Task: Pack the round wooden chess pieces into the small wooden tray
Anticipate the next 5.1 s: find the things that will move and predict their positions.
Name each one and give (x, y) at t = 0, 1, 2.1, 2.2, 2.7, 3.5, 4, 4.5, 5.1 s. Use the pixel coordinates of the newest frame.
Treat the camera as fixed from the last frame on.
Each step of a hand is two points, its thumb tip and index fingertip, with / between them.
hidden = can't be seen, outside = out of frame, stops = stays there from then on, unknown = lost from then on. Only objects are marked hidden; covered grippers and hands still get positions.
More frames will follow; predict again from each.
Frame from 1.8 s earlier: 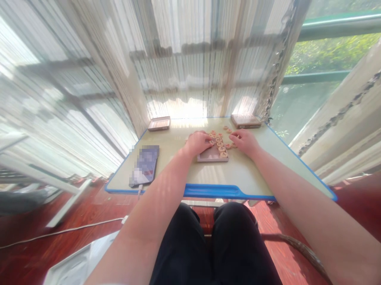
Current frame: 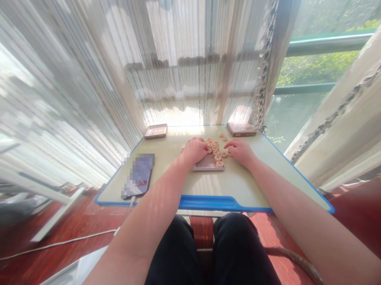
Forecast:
round wooden chess piece: hidden hidden hidden hidden hidden (237, 146) (225, 136) (211, 137) (209, 138)
left hand: (208, 151)/(208, 152) (198, 149)/(204, 147) (188, 140)/(192, 136) (188, 136)/(193, 136) (189, 143)/(188, 144) (190, 144)/(187, 145) (189, 137)/(190, 135) (201, 139)/(203, 135) (208, 141)/(208, 138)
right hand: (230, 146)/(224, 150) (229, 153)/(225, 152) (236, 147)/(229, 144) (237, 145)/(230, 143) (236, 147)/(229, 146) (236, 143)/(231, 139) (223, 138)/(221, 128) (212, 141)/(208, 135) (208, 143)/(207, 136)

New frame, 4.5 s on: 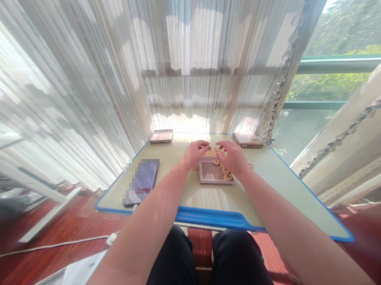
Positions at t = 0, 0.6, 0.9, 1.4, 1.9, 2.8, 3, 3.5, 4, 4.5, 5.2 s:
round wooden chess piece: (218, 146) (216, 147) (216, 147) (214, 150) (216, 148) (215, 149) (215, 149) (219, 154) (219, 159) (222, 159) (222, 159)
left hand: (208, 147)/(210, 143) (215, 150)/(215, 147) (215, 148)/(214, 146) (216, 146)/(212, 142) (216, 147)/(214, 147) (213, 153)/(217, 148) (214, 153)/(216, 148) (213, 158)/(214, 156) (214, 162)/(216, 160) stops
right hand: (219, 151)/(215, 145) (215, 152)/(215, 146) (217, 153)/(215, 146) (214, 152)/(214, 148) (216, 151)/(216, 147) (216, 151)/(216, 150) (217, 151)/(216, 149) (225, 152)/(219, 151) (225, 157)/(217, 159) (228, 153)/(221, 154) (227, 151)/(221, 153)

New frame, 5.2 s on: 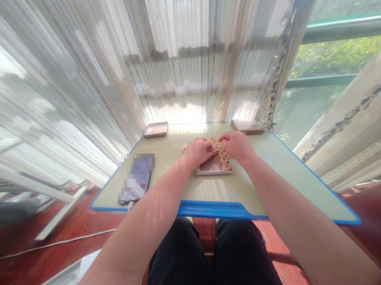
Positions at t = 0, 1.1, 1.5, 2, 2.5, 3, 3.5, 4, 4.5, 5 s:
left hand: (214, 152)/(211, 151) (215, 152)/(212, 150) (214, 152)/(213, 150) (214, 152)/(212, 150) (214, 153)/(212, 150) (213, 154)/(212, 150) (213, 154)/(213, 150) (212, 154)/(211, 148) (209, 148)/(209, 141) (215, 160)/(210, 163)
right hand: (225, 140)/(219, 142) (222, 146)/(219, 147) (223, 146)/(220, 146) (223, 147)/(220, 147) (222, 150)/(218, 150) (224, 153)/(218, 153) (224, 155)/(218, 156) (226, 157)/(219, 160) (226, 159)/(220, 162) (229, 153)/(222, 154)

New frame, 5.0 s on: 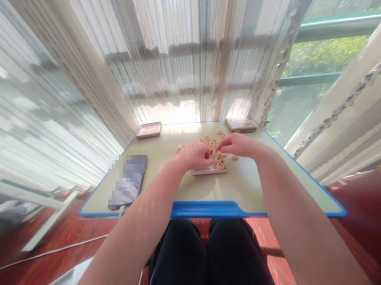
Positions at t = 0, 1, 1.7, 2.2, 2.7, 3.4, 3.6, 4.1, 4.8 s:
round wooden chess piece: hidden hidden hidden hidden hidden (216, 137) (216, 134) (205, 136) (204, 160)
left hand: (209, 159)/(205, 163) (197, 138)/(197, 144) (199, 133)/(203, 142) (196, 133)/(196, 146) unknown
right hand: (222, 152)/(216, 153) (219, 143)/(216, 141) (212, 138)/(214, 145) (212, 139)/(211, 140) (214, 138)/(213, 133) (214, 136)/(213, 133) (215, 137)/(213, 129) (208, 142)/(205, 138) (205, 161)/(207, 159)

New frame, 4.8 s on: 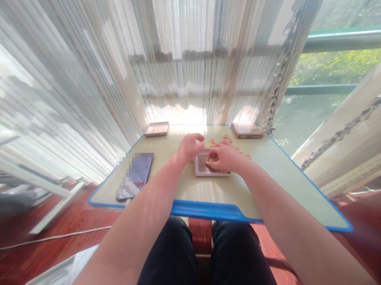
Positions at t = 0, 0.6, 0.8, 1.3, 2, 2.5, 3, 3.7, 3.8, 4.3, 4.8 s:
round wooden chess piece: hidden hidden hidden hidden hidden hidden hidden (229, 147) (230, 144) (215, 141) (215, 143)
left hand: (200, 143)/(205, 140) (201, 145)/(204, 145) (201, 146)/(204, 147) (203, 147)/(204, 148) (203, 147)/(206, 148) (207, 147)/(213, 149) (206, 137)/(210, 143) (177, 127)/(189, 133) (180, 127)/(189, 133) (211, 137)/(210, 140) (217, 142)/(215, 146)
right hand: (209, 163)/(211, 161) (210, 163)/(210, 164) (212, 162)/(211, 163) (214, 160)/(213, 161) (214, 157)/(214, 158) (228, 145)/(220, 145) (225, 146)/(228, 147) (229, 147)/(226, 142) (230, 144)/(227, 141) (219, 144)/(216, 141) (216, 147)/(214, 142)

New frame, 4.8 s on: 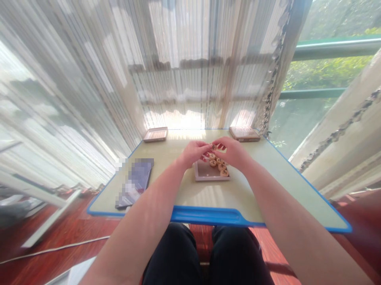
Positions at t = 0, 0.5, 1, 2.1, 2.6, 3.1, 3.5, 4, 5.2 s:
round wooden chess piece: (214, 147) (212, 159) stops
left hand: (216, 146)/(214, 150) (208, 152)/(210, 157) (207, 154)/(206, 161) (210, 156)/(209, 157) (209, 156)/(210, 157) (207, 156)/(210, 157) (206, 154)/(209, 156) (200, 148)/(206, 149) (208, 144)/(203, 159)
right hand: (214, 151)/(213, 146) (215, 162)/(213, 160) (214, 162)/(212, 160) (213, 162)/(214, 161) (214, 162)/(213, 161) (214, 161)/(214, 160) (215, 161)/(214, 161) (221, 146)/(217, 144) (225, 141)/(220, 140)

